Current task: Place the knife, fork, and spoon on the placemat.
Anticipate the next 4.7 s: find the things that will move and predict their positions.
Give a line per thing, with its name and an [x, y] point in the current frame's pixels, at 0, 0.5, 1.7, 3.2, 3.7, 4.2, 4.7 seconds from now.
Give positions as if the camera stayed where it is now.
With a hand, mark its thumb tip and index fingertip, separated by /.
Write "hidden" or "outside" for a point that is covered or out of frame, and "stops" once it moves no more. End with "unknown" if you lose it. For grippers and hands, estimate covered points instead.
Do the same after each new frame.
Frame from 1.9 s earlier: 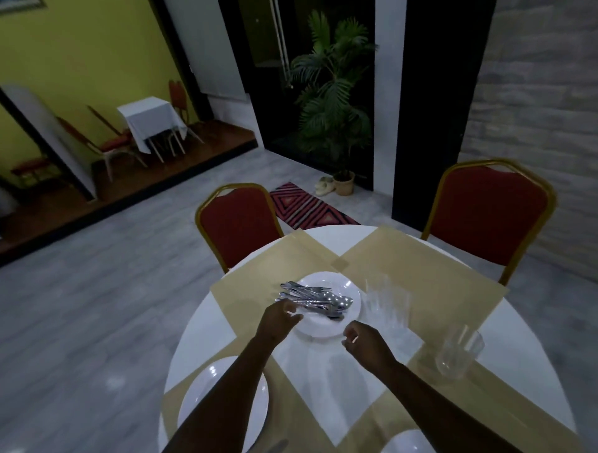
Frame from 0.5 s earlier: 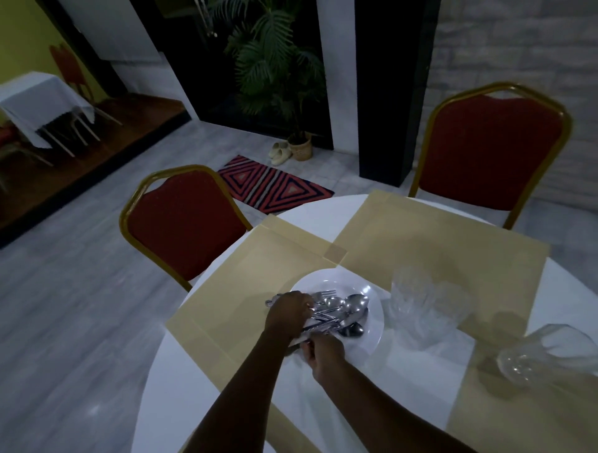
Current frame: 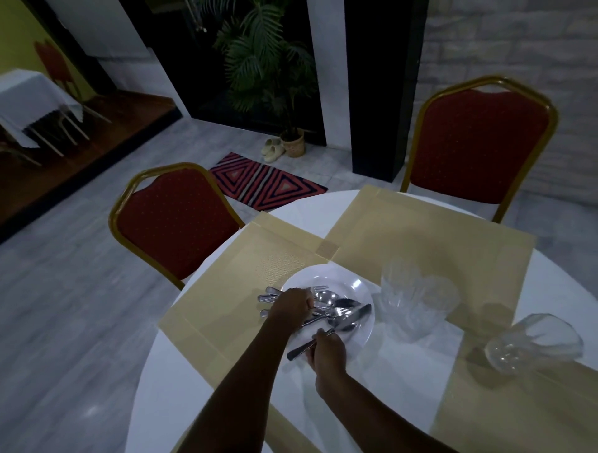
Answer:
silver table knife: [331, 331] [318, 319] [425, 299] outside outside stops
silver fork: hidden [333, 308] [386, 304] [514, 434] [590, 428] [564, 415] [574, 421]
silver spoon: [313, 299] [285, 287] [369, 318] outside outside outside [517, 418]
left hand: [305, 308]/[311, 308] [275, 310]/[275, 312] [384, 354]/[381, 351] outside outside outside outside
right hand: [316, 333]/[310, 335] [306, 322]/[302, 328] [433, 334]/[421, 349] outside outside outside outside

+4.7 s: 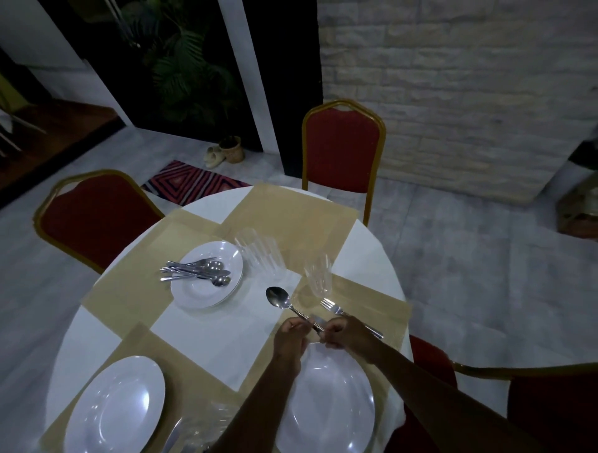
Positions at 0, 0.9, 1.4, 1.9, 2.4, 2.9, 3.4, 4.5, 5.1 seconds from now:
silver spoon: [292, 309] [357, 293] [356, 294] [355, 295] [354, 297] [351, 302] [352, 302] stops
left hand: [313, 324]/[307, 327] [323, 298]/[313, 297] [333, 283]/[314, 269] [328, 284]/[312, 280] [327, 304]/[325, 302] [323, 308]/[323, 308] [321, 318]/[318, 315] [321, 308]/[322, 312] [322, 306]/[321, 312]
right hand: [324, 339]/[324, 340] [383, 311]/[385, 310] [370, 306]/[372, 302] [368, 304]/[367, 302] [366, 304]/[363, 302] [365, 307]/[363, 309] [361, 325]/[358, 323] [364, 320]/[362, 324] [366, 311]/[368, 311]

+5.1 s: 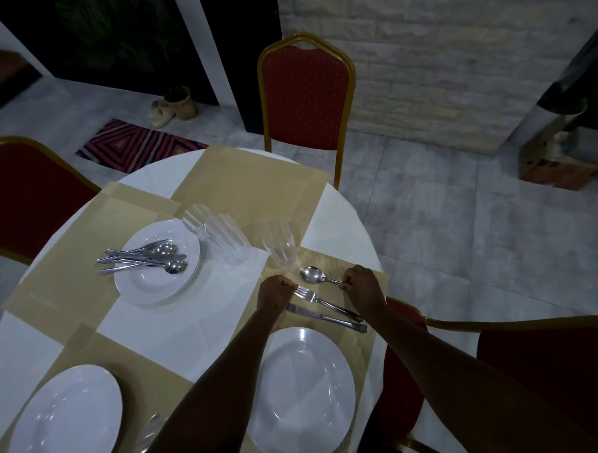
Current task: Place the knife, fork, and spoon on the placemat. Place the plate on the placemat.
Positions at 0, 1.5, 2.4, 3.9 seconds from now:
left hand: [294, 286]/[293, 293] [295, 296]/[293, 296] [335, 336]/[313, 308] [596, 105]/[575, 98]
right hand: [341, 287]/[344, 287] [329, 324]/[332, 322] [367, 334]/[362, 303] outside

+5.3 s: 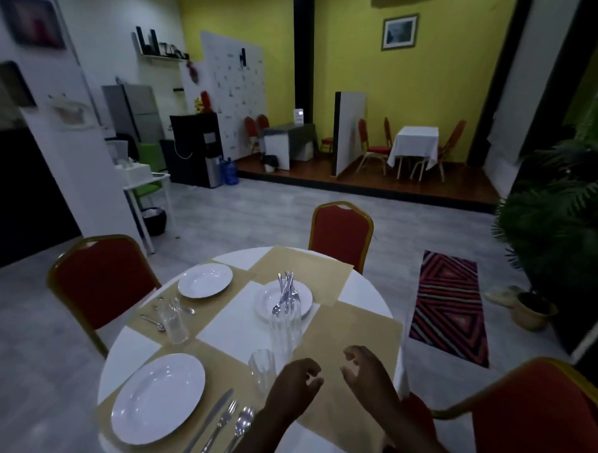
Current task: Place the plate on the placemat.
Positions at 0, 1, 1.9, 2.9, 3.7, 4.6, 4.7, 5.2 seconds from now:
white plate: [283, 301] [283, 301] [283, 303] [291, 290] [318, 272] stops
white plate: hidden hidden hidden [282, 307] [283, 307] [282, 300] [281, 297] [296, 267]
left hand: [322, 380]/[320, 372] [282, 281]/[282, 281] [255, 303]/[255, 304] [263, 288]/[263, 289] [261, 295]/[256, 295] [259, 295]/[259, 298] [257, 292]/[258, 295] [269, 262]/[269, 266]
right hand: [342, 371]/[343, 359] [322, 287]/[321, 287] [310, 299]/[311, 299] [312, 281]/[314, 285] [337, 269]/[337, 273] [304, 285]/[308, 291] [302, 287]/[304, 289] [319, 256]/[321, 259]

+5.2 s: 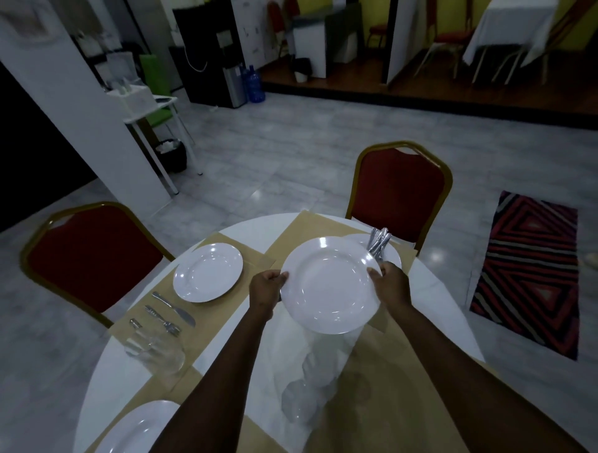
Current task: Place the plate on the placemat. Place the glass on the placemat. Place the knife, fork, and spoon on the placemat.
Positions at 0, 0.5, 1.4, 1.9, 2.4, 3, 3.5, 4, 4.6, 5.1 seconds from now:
white plate: [331, 285] [383, 345] outside outside outside stops
clear drinking glass: [320, 368] [320, 368] [320, 368] [320, 368] [320, 368] [321, 373] [333, 356] [392, 316] [390, 322] [388, 325]
left hand: [287, 274]/[288, 279] [327, 340]/[324, 363] outside outside outside [346, 449]/[336, 440] [351, 426]/[337, 414] [375, 367]/[366, 356] [380, 352]/[375, 346] [359, 310]/[359, 303]
right hand: [370, 268]/[373, 272] [438, 328]/[442, 326] outside outside [425, 446]/[437, 430] [329, 399]/[330, 359] [331, 384]/[336, 347] [383, 336]/[393, 308] [382, 338]/[391, 319] [418, 326]/[414, 304]

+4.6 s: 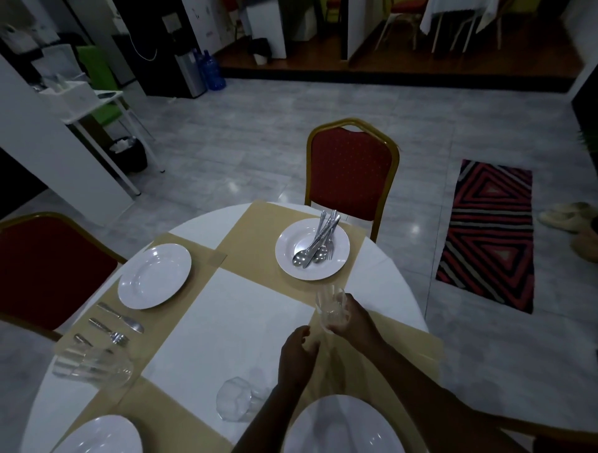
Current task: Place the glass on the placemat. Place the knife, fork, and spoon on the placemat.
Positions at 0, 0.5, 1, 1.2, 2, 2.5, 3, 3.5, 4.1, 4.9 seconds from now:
silver table knife: hidden hidden hidden [320, 239] [324, 241] [336, 232] [330, 246] [327, 238] [363, 236] [427, 344]
silver fork: hidden hidden hidden hidden hidden hidden [323, 227] [323, 227] [358, 208] [422, 309]
silver spoon: hidden [309, 247] [309, 247] [309, 247] [309, 247] [307, 243] [295, 236] [293, 239] [294, 235] [332, 324]
left hand: [321, 337]/[318, 331] [298, 299]/[300, 291] [284, 258]/[287, 253] [284, 260]/[286, 258] [289, 250]/[289, 247] [314, 237]/[308, 239] [299, 223]/[296, 228] [295, 228]/[293, 230] [287, 217]/[288, 221] [315, 300]/[308, 303]
right hand: [323, 323]/[333, 302] [360, 306]/[356, 285] [328, 237]/[325, 238] [328, 230]/[329, 233] [327, 226]/[328, 229] [337, 221]/[335, 222] [330, 228]/[332, 228] [326, 232]/[330, 228] [354, 210]/[353, 214] [419, 307]/[420, 308]

